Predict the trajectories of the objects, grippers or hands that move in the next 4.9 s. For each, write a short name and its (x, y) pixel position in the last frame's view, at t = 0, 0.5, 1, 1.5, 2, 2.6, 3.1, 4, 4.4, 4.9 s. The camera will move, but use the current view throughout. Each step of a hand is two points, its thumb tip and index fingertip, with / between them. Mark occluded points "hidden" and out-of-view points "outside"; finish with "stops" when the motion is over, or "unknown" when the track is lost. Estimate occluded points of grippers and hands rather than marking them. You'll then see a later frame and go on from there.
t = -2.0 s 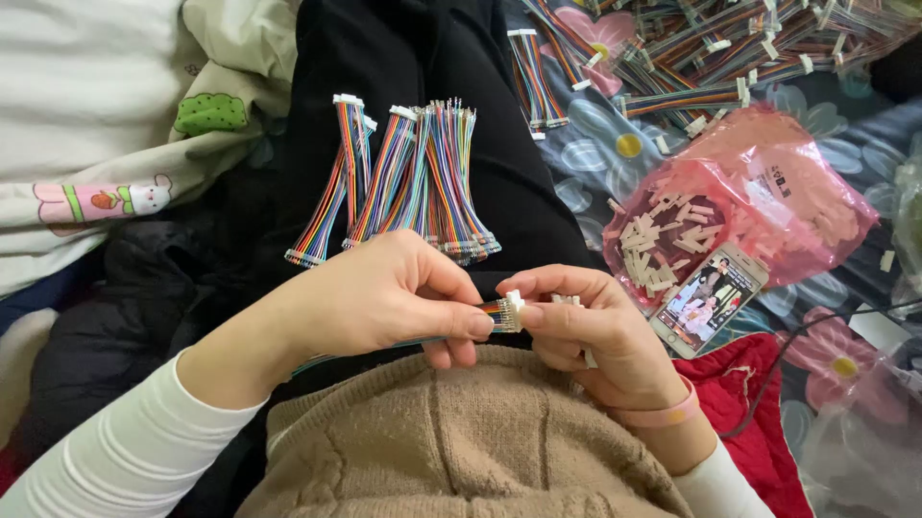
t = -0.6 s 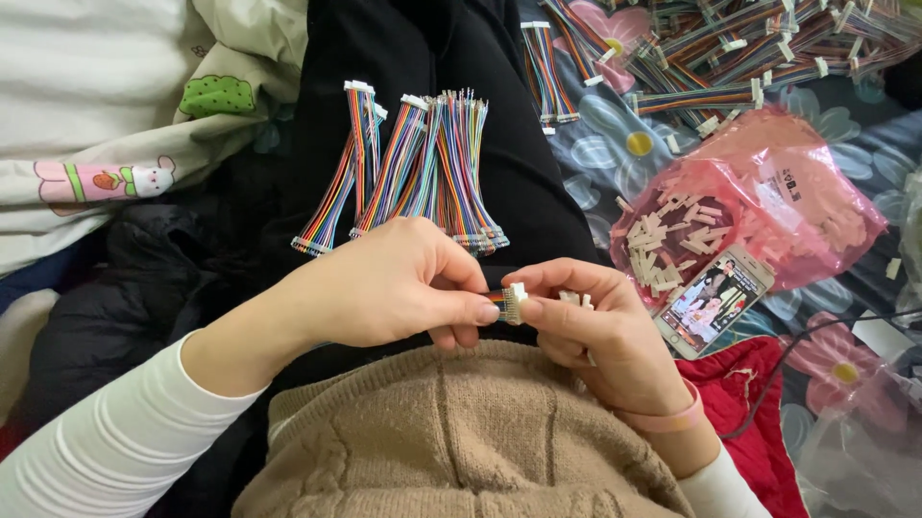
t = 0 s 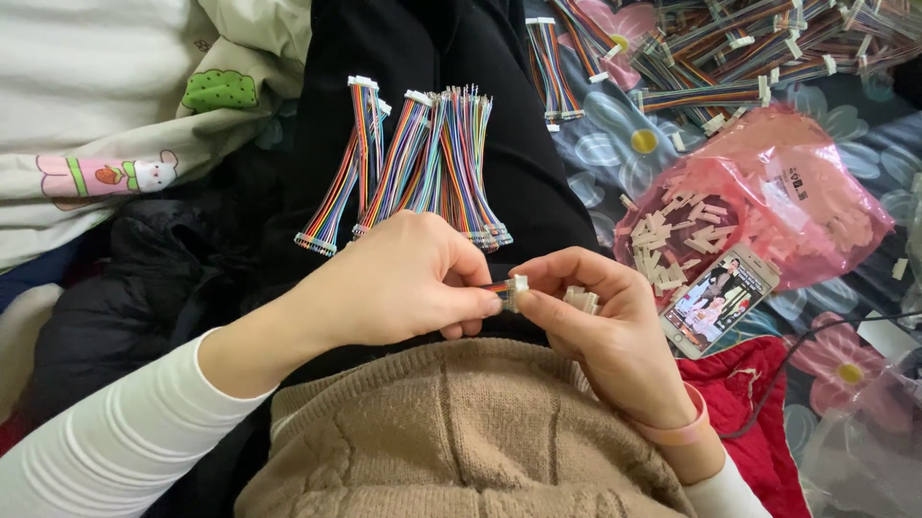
rainbow ribbon cable: (494, 291) (498, 293) (496, 287) (494, 282) (487, 277) (477, 297) (481, 294) (339, 176) (387, 156) (387, 156)
white plastic connector: (519, 289) (512, 294) (520, 285) (519, 282) (515, 277) (513, 284) (511, 285) (348, 76) (368, 81) (368, 81)
handful of white connectors: (581, 299) (568, 304) (574, 301) (570, 300) (569, 297) (570, 300) (566, 301) (577, 343) (581, 345) (575, 338)
left hand: (502, 307)/(475, 332) (496, 306)/(472, 332) (494, 290)/(470, 322) (503, 285)/(477, 306) (498, 288)/(466, 296) (486, 273)/(477, 296) (484, 266)/(482, 289) (348, 121)/(356, 125) (415, 220)/(411, 194) (415, 239)/(420, 217)
right hand: (520, 297)/(517, 283) (509, 301)/(509, 292) (520, 290)/(520, 284) (517, 290)/(519, 285) (517, 284)/(517, 276) (519, 291)/(514, 276) (514, 294)/(512, 282) (545, 259)/(524, 264) stops

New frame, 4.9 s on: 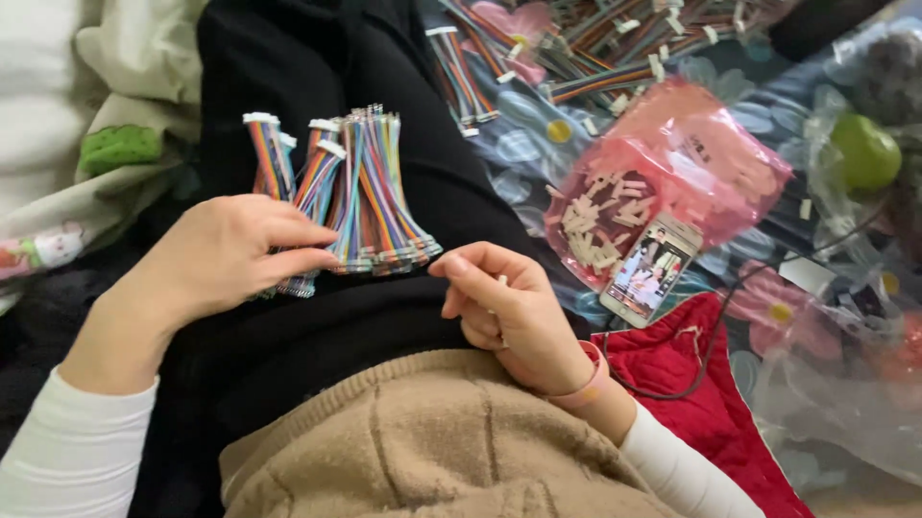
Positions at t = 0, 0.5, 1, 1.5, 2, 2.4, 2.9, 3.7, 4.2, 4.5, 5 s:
rainbow ribbon cable: (350, 209) (451, 230) (388, 166) (367, 187) (353, 163) (338, 201) (366, 333) (372, 343) (368, 356) (424, 287) (379, 352)
handful of white connectors: (487, 334) (473, 328) (485, 334) hidden hidden hidden hidden (503, 278) (499, 281) (496, 277) (489, 296)
left hand: (329, 265)/(334, 242) (435, 312)/(420, 304) (438, 297)/(464, 267) (437, 248)/(456, 244) (417, 209)/(448, 224) (300, 113)/(331, 115) (441, 275)/(445, 306) (437, 285)/(449, 304) (442, 286)/(448, 315) (441, 287)/(416, 322) (443, 295)/(458, 315)
right hand: (452, 263)/(436, 271) (462, 288)/(400, 294) (448, 284)/(408, 292) (438, 290)/(414, 311) (439, 290)/(405, 300) (409, 327)/(371, 325) (444, 263)/(418, 237) (446, 260)/(437, 259) (452, 265)/(443, 266) (458, 268)/(449, 274) (452, 256)/(432, 268)

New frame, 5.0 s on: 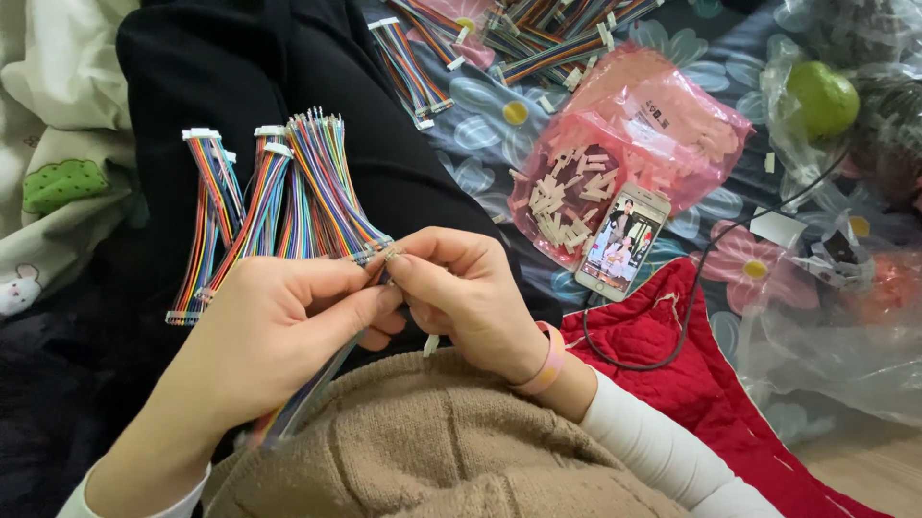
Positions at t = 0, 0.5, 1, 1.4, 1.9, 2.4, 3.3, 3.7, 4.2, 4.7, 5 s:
rainbow ribbon cable: (329, 367) (290, 345) (280, 342) (300, 337) (306, 350) (298, 358) (301, 358) stops
handful of white connectors: (442, 295) (438, 315) (430, 296) (425, 284) (428, 299) (433, 318) (429, 309) (431, 308) (429, 310) (429, 319) (431, 317)
left hand: (389, 300)/(410, 318) (340, 280)/(355, 291) (322, 279)/(341, 293) (369, 274)/(389, 281) (385, 284)/(403, 302) (370, 296)/(386, 319) (370, 301)/(391, 310) (372, 302)/(396, 310) (368, 303)/(392, 308) (381, 289)/(394, 315) (377, 294)/(397, 307)
right hand: (395, 259)/(377, 274) (380, 261)/(368, 270) (353, 263)/(344, 284) (423, 207)/(369, 227) (383, 250)/(376, 262) (387, 246)/(416, 296) (392, 241)/(435, 295) (390, 245)/(429, 298) (400, 236)/(390, 290) (408, 235)/(412, 304) (396, 243)/(421, 308)

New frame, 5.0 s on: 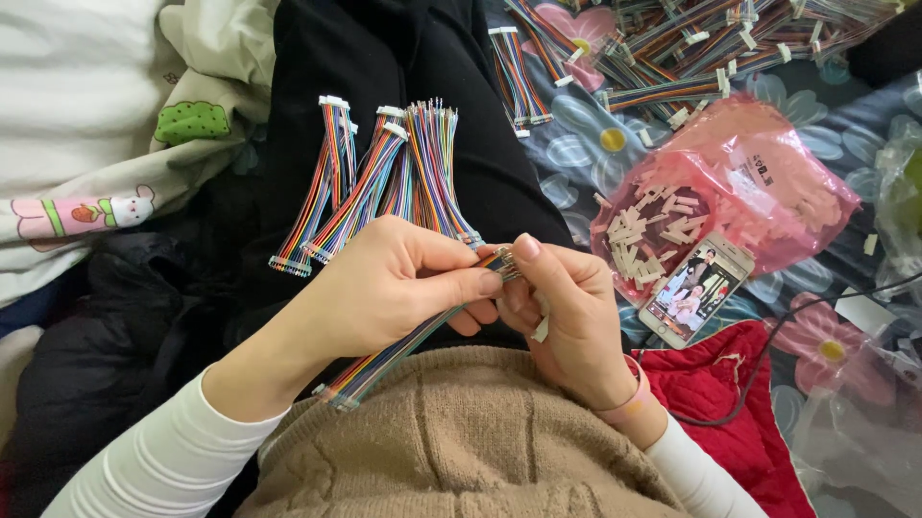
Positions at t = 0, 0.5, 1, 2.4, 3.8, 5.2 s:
rainbow ribbon cable: (418, 331) (416, 338) (415, 334) (424, 334) (410, 311) (454, 288)
handful of white connectors: (540, 319) (540, 325) (535, 327) (531, 326) (546, 285) (534, 319)
left hand: (500, 286)/(511, 303) (500, 282)/(512, 303) (496, 284)/(508, 304) (505, 284)/(509, 301) (475, 243)/(485, 253) (462, 300)/(472, 309)
right hand: (523, 242)/(530, 309) (521, 247)/(485, 265) (520, 245)/(527, 312) (517, 237)/(485, 255) (565, 209)/(518, 198) (488, 290)/(460, 270)

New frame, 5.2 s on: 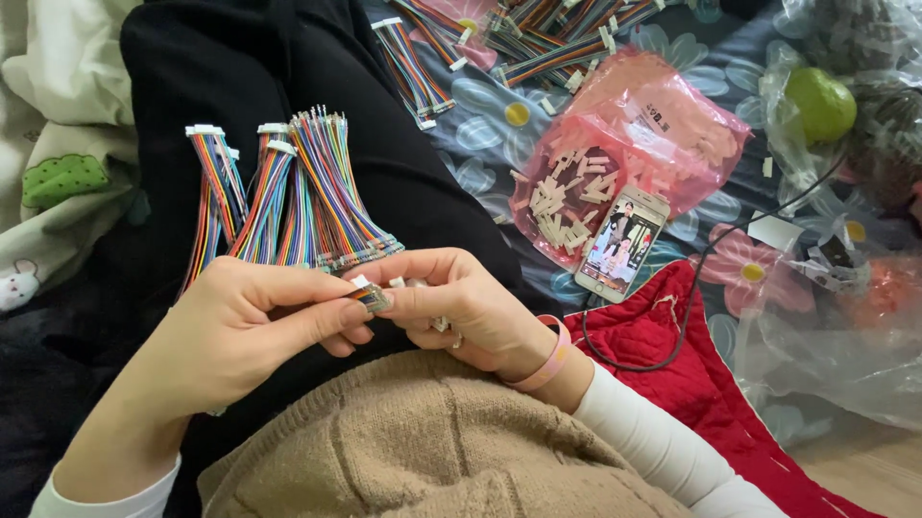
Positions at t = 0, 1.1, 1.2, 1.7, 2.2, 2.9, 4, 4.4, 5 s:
rainbow ribbon cable: (346, 305) (286, 356) (277, 361) (267, 360) (258, 366) (338, 311) (343, 328) stops
white plastic connector: (363, 285) (368, 284) (375, 284) (381, 296) (374, 298) (365, 298) (366, 314) (369, 318) (366, 323)
handful of white connectors: (436, 317) (425, 273) (428, 268) (435, 282) (432, 279) (424, 283) (419, 289) stops
left hand: (356, 316)/(372, 321) (363, 317)/(377, 334) (359, 320)/(369, 342) (347, 324)/(352, 345) (349, 322)/(348, 347) (346, 325)/(332, 358) (353, 346)/(333, 377) (351, 344)/(345, 374) (350, 347)/(348, 375)
right hand: (380, 299)/(352, 284) (377, 296)/(366, 286) (384, 293)/(373, 286) (390, 302)/(374, 291) (384, 299)/(370, 290) (371, 300)/(362, 296) (366, 313)/(364, 313) (374, 316)/(368, 316) (370, 320)/(368, 320)

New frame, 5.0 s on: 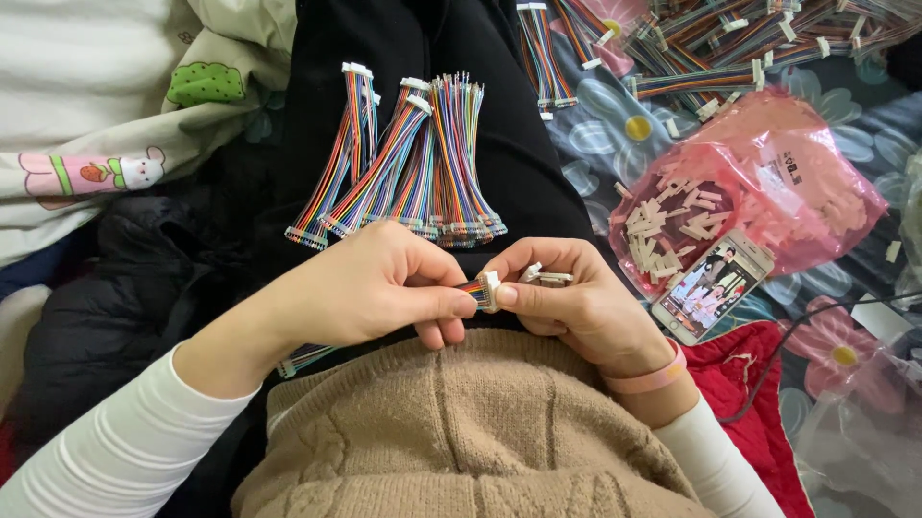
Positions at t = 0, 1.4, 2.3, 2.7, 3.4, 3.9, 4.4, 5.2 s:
rainbow ribbon cable: (467, 292) (456, 288) (464, 262) (451, 258) (379, 258) (379, 259) (377, 249) (378, 245)
white plastic connector: (488, 289) (479, 277) (482, 266) (487, 259) (497, 253) stops
handful of white connectors: (546, 275) (536, 279) (533, 271) (541, 266) (547, 260) (546, 261) (546, 253) (543, 254)
left hand: (472, 308)/(461, 334) (464, 293)/(444, 325) (471, 274)/(430, 308) (465, 265)/(427, 283) (468, 261)/(444, 256) (468, 267)/(451, 268) (486, 263)/(483, 256) (458, 255)/(441, 260)
right hand: (495, 288)/(489, 287) (481, 281)/(478, 281) (480, 267)/(482, 274) (490, 262)/(489, 262) (503, 254)/(491, 252) (503, 255)/(494, 253) (502, 244)/(495, 245) (500, 246)/(488, 247)

